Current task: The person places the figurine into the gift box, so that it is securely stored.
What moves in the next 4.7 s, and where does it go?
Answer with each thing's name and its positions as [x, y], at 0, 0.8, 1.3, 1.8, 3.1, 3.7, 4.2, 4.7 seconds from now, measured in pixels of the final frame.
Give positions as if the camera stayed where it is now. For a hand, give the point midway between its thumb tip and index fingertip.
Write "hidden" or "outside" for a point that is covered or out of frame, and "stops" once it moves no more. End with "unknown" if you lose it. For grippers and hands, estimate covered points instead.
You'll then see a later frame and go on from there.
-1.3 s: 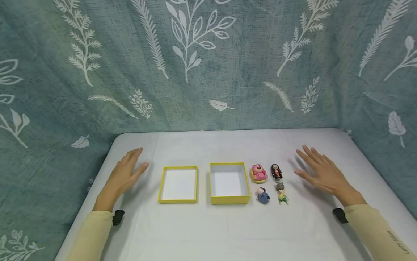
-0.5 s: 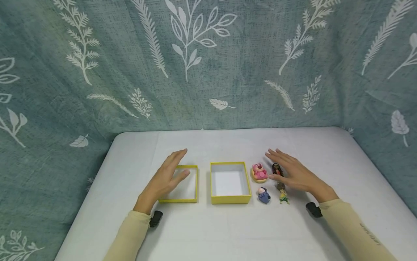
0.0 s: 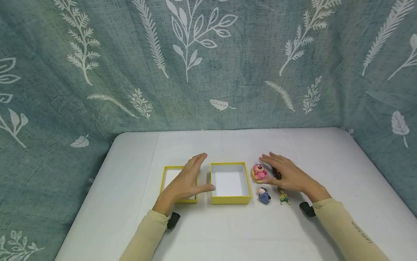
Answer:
left hand: [216, 168] [222, 178] stops

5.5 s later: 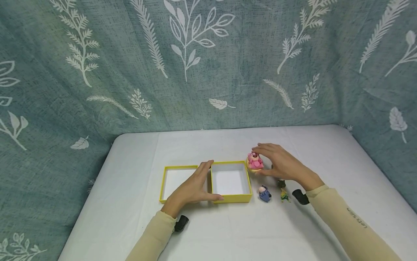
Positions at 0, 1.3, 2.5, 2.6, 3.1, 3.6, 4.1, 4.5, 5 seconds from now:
pink bear figurine: [255, 162] [241, 161] [228, 173] [228, 173] [227, 176] [224, 178] stops
right hand: [257, 161] [244, 161] [232, 171] [231, 172] [230, 174] [227, 177] stops

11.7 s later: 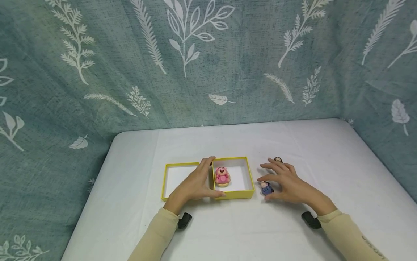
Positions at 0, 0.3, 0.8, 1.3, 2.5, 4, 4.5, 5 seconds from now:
blue donkey figurine: [267, 188] [267, 188] [266, 189] [266, 189] [266, 187] [265, 179] [259, 175] [249, 172]
right hand: [265, 188] [266, 188] [267, 189] [268, 189] [268, 185] [268, 179] [262, 175] [253, 173]

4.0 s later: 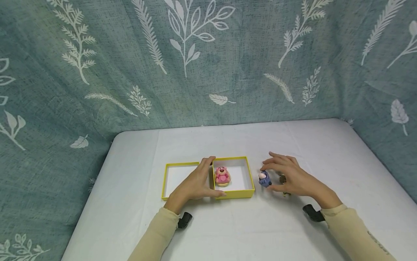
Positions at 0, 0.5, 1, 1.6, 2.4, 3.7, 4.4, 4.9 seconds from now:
blue donkey figurine: [265, 178] [259, 175] [249, 172] [240, 174] [230, 179] [226, 185] stops
right hand: [268, 178] [262, 174] [253, 173] [244, 174] [233, 179] [231, 183] stops

